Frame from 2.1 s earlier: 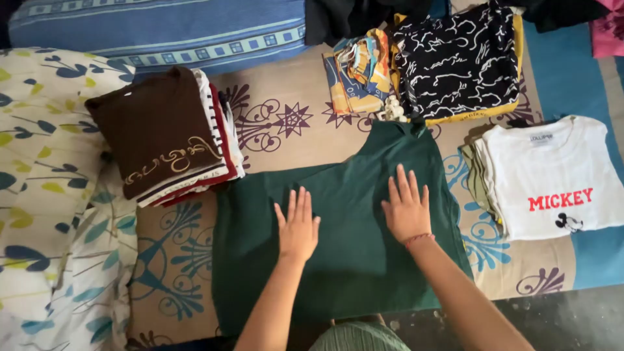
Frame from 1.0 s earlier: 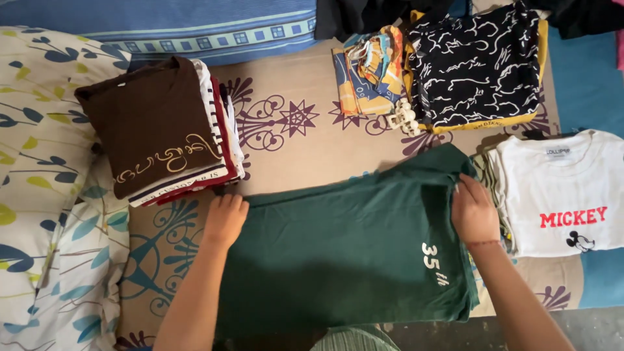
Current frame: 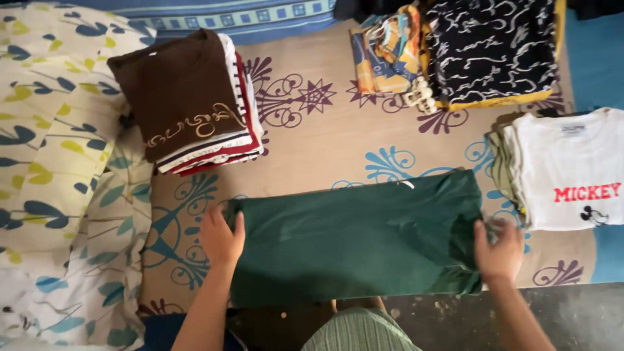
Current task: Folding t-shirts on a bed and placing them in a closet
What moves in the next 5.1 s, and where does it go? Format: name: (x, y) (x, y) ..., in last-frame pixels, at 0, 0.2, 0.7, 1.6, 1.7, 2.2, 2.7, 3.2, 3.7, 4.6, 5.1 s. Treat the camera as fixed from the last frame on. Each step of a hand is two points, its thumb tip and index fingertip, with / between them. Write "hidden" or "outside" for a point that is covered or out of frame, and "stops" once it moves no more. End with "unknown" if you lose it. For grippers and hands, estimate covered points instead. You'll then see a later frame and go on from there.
left hand: (240, 214)/(221, 207) (235, 203)/(226, 208) (237, 200)/(231, 206) (241, 225)/(231, 241) (239, 223)/(231, 238) (223, 221)/(216, 222) (236, 222)/(221, 223) (233, 212)/(226, 222) (236, 186)/(228, 192) (418, 242)/(396, 233) (407, 249)/(410, 248)
right hand: (479, 224)/(493, 224) (469, 194)/(479, 202) (461, 172)/(469, 174) (459, 254)/(459, 260) (459, 245)/(455, 251) (437, 253)/(452, 264) (458, 248)/(474, 251) (486, 229)/(495, 235) (467, 168)/(472, 170) (477, 253)/(485, 256) (470, 257)/(482, 251)

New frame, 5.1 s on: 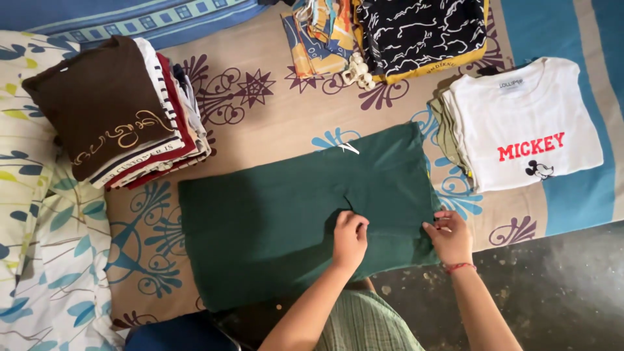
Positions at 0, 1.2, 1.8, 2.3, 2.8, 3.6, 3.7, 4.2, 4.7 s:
dark green Tasmania t-shirt: (312, 214) (310, 218) (313, 219) (316, 225) (303, 227) (310, 202) (317, 202) (309, 198) (312, 202)
left hand: (362, 225)/(364, 223) (332, 188)/(319, 173) (223, 290)/(193, 301) (215, 310)/(196, 301) (207, 297)/(202, 294) (202, 239)/(195, 246) (202, 240)/(195, 245) (183, 235)/(186, 236) (188, 237)/(187, 236)
right hand: (427, 224)/(438, 216) (426, 194)/(442, 177) (411, 276)/(419, 276) (420, 302)/(428, 309) (458, 253)/(457, 249) (405, 129)/(413, 120) (424, 152)/(432, 150) (443, 211)/(446, 212) (443, 222)/(449, 224)

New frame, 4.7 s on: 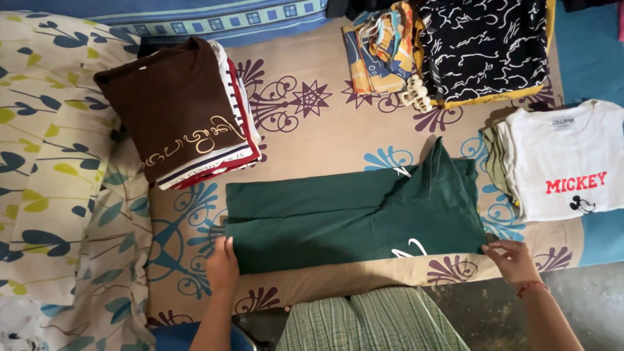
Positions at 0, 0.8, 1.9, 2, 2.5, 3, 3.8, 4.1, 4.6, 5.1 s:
dark green Tasmania t-shirt: (356, 216) (356, 219) (357, 221) (357, 221) (353, 223) (362, 222) (365, 214) (361, 216) (386, 219) (390, 217)
left hand: (231, 241)/(227, 239) (321, 230)/(298, 208) (429, 242)/(434, 241) (416, 252)/(422, 251) (404, 228)/(382, 210) (369, 258)/(361, 229) (258, 239)/(234, 240) (252, 230)/(248, 235) (346, 268)/(343, 246) (318, 255)/(307, 229)
right hand: (482, 246)/(485, 248) (441, 246)/(460, 219) (493, 205)/(461, 209) (493, 208)/(457, 211) (444, 238)/(448, 223) (417, 249)/(416, 224) (366, 264)/(369, 235) (320, 263)/(322, 237) (353, 227)/(351, 221) (350, 248)/(365, 224)

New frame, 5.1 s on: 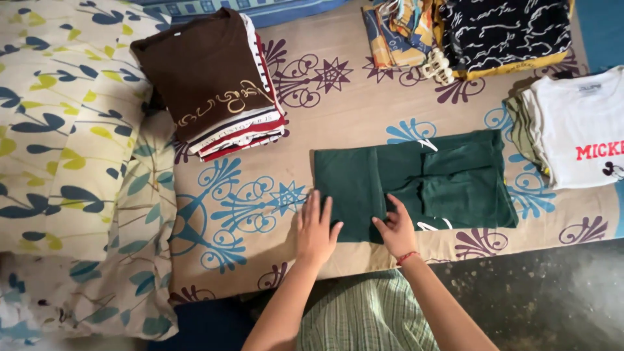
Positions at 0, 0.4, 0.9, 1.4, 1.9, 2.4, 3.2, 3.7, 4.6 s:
dark green Tasmania t-shirt: (414, 185) (416, 185) (448, 184) (457, 182) (449, 184) (456, 183) (512, 186) (486, 179) (228, 54)
left hand: (342, 223)/(330, 198) (347, 220)/(331, 202) (376, 213)/(376, 198) (458, 211)/(448, 181) (465, 207)/(454, 175) (448, 181)/(414, 176) (450, 174)/(466, 182) (454, 176)/(443, 172) (189, 71)/(165, 58)
right hand: (373, 220)/(387, 196) (366, 217)/(377, 199) (386, 187)/(386, 183) (480, 172)/(482, 181) (492, 199)/(497, 164) (497, 174)/(499, 168) (568, 176)/(521, 171) (525, 182)/(510, 173) (282, 34)/(276, 30)

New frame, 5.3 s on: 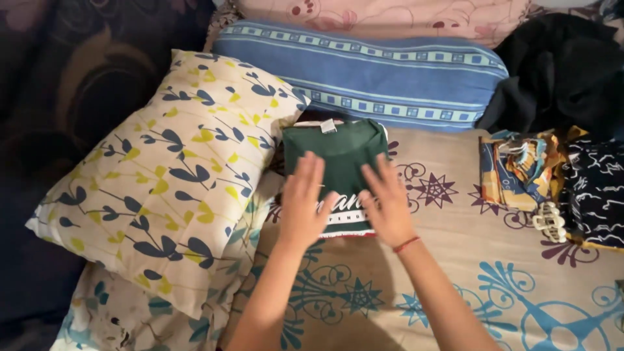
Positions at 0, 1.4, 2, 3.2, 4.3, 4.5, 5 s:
white Mickey t-shirt: outside outside outside outside (461, 317) (470, 319) (470, 319)
left hand: (337, 193)/(322, 159) (599, 340)/(583, 311) outside (551, 316)/(535, 297) (414, 349)/(391, 327) (453, 348)/(442, 331) outside/(589, 339)
right hand: (362, 191)/(363, 166) outside outside outside outside outside outside

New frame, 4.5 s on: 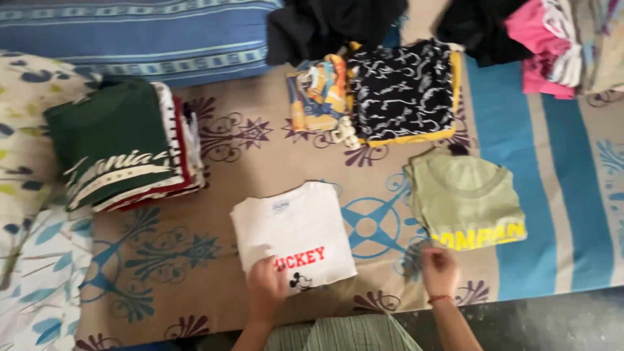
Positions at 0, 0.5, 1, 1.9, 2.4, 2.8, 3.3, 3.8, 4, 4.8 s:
white Mickey t-shirt: (293, 239) (293, 239) (293, 242) (151, 268) (122, 264) (131, 262) stops
olive t-shirt with yellow lettering: (466, 200) (466, 200) (466, 200) (466, 200) (466, 200) (466, 200) (457, 203) (428, 201) (386, 222) (388, 238)
left hand: (284, 269)/(277, 257) (421, 235)/(409, 225) (291, 262)/(265, 249) (114, 292)/(106, 287) (185, 286)/(163, 270) (274, 265)/(256, 239) (412, 243)/(406, 237) (407, 218)/(399, 215) (363, 247)/(357, 246) (357, 196)/(348, 194)
right hand: (425, 252)/(424, 251) (478, 243)/(477, 249) (353, 244)/(352, 236) (192, 272)/(199, 251) (200, 302)/(200, 278) (275, 269)/(273, 244) (471, 242)/(488, 231) (466, 225)/(471, 222) (430, 246)/(433, 231) (428, 201)/(435, 191)

